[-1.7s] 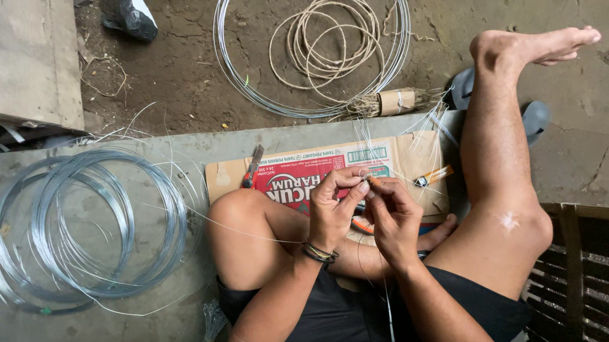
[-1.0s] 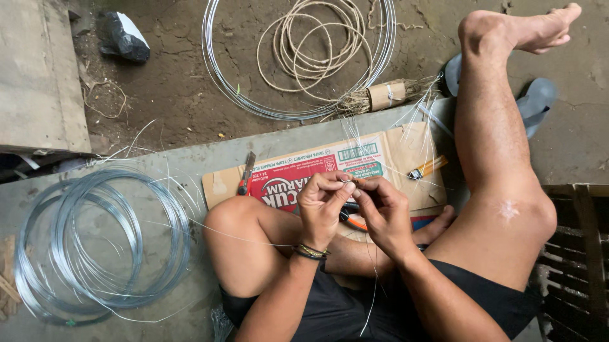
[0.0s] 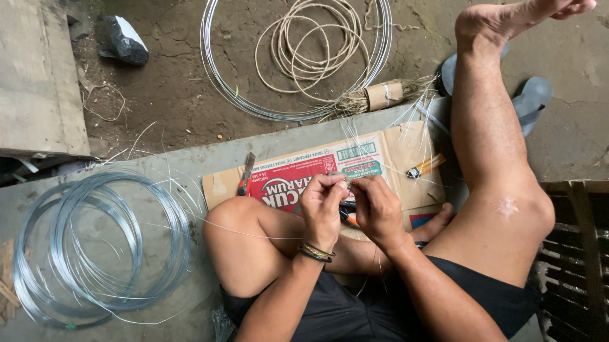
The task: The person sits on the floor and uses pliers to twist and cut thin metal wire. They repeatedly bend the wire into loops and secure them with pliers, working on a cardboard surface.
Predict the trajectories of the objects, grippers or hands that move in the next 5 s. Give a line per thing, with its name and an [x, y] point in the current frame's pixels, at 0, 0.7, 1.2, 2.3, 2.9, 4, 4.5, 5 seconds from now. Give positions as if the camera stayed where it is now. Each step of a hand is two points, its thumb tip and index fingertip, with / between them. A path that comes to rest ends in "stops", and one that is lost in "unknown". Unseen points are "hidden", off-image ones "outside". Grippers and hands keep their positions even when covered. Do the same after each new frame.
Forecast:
left hand: [342, 183]/[342, 179] [358, 187]/[353, 177] [345, 177]/[344, 180] [349, 186]/[349, 187] [354, 196]/[347, 189] [349, 185]/[346, 188] [346, 186]/[344, 188] [332, 179]/[340, 188]

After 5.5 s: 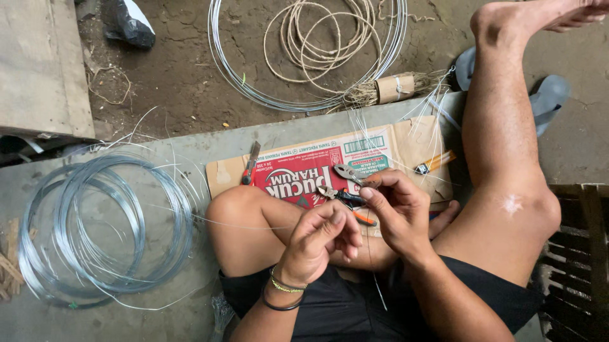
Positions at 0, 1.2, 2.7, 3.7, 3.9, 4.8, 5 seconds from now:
grey combination pliers: [356, 176] [356, 176] [338, 189] [359, 197] [364, 198] stops
thin piece of metal wire: [341, 209] [317, 224] [189, 105] [297, 199] [301, 199] [300, 174] [369, 170]
left hand: [337, 211]/[352, 229] [321, 239]/[328, 229] [178, 124]/[163, 119] [276, 194]/[266, 192] [292, 215]/[284, 214] [237, 174]/[227, 175] [271, 193]/[256, 196]
right hand: [365, 192]/[367, 185] [341, 219]/[343, 195] [356, 193]/[361, 185] [339, 181]/[338, 159] [333, 184]/[337, 161] [377, 177]/[383, 178] [382, 174]/[392, 177]

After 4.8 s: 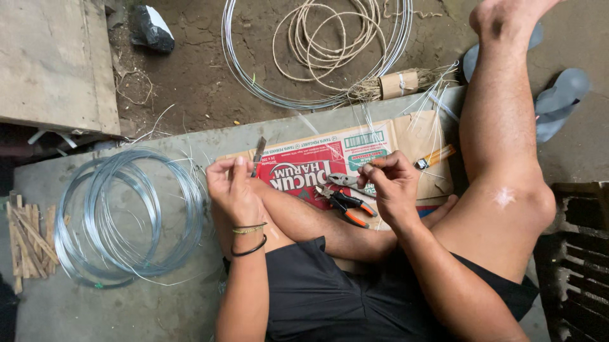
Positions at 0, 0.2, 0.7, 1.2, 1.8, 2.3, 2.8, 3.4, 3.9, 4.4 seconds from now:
grey combination pliers: [350, 181] [350, 181] [341, 180] [333, 178] [341, 173] [314, 208] [310, 215] [316, 216] stops
thin piece of metal wire: [297, 161] [365, 159] [343, 176] [312, 175] [281, 197] [307, 203] [313, 204] stops
left hand: [239, 161]/[231, 161] [269, 177]/[255, 179] [341, 177]/[345, 170] [315, 179]/[320, 169] [293, 205]/[290, 195] [306, 217]/[311, 192] [309, 220]/[321, 197] [313, 218]/[325, 200] [316, 216]/[307, 198] [305, 216]/[314, 219]
right hand: [371, 165]/[377, 166] [378, 163]/[388, 166] [353, 183]/[361, 184] [353, 187]/[355, 174] [358, 185]/[363, 178] [335, 222]/[335, 211] [331, 229]/[324, 210] [336, 232]/[341, 220] [337, 228]/[333, 212] [339, 225]/[335, 211]

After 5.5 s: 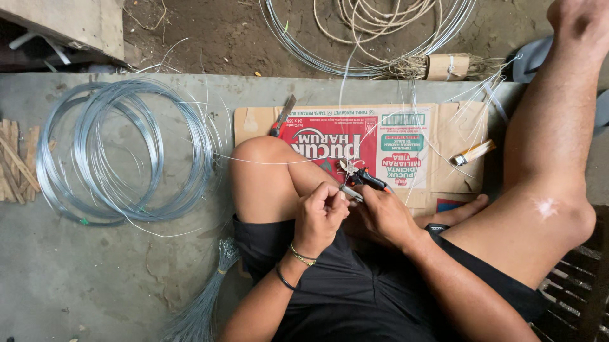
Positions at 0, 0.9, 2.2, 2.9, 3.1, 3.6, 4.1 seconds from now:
grey combination pliers: [354, 195] [354, 194] [348, 193] [354, 193] [351, 193] [352, 186] [393, 157]
thin piece of metal wire: [345, 180] [343, 179] [337, 177] [346, 179] [343, 178] [337, 175] [365, 175]
left hand: [343, 194]/[338, 200] [334, 192]/[337, 204] [336, 192]/[330, 194] [336, 193]/[342, 203] [339, 191]/[339, 200] [334, 185]/[333, 191] [364, 197]/[366, 202]
right hand: [358, 205]/[359, 193] [352, 208]/[348, 183] [353, 205]/[355, 195] [357, 205]/[353, 184] [355, 205]/[357, 192] [357, 201]/[356, 181] [375, 179]/[367, 173]

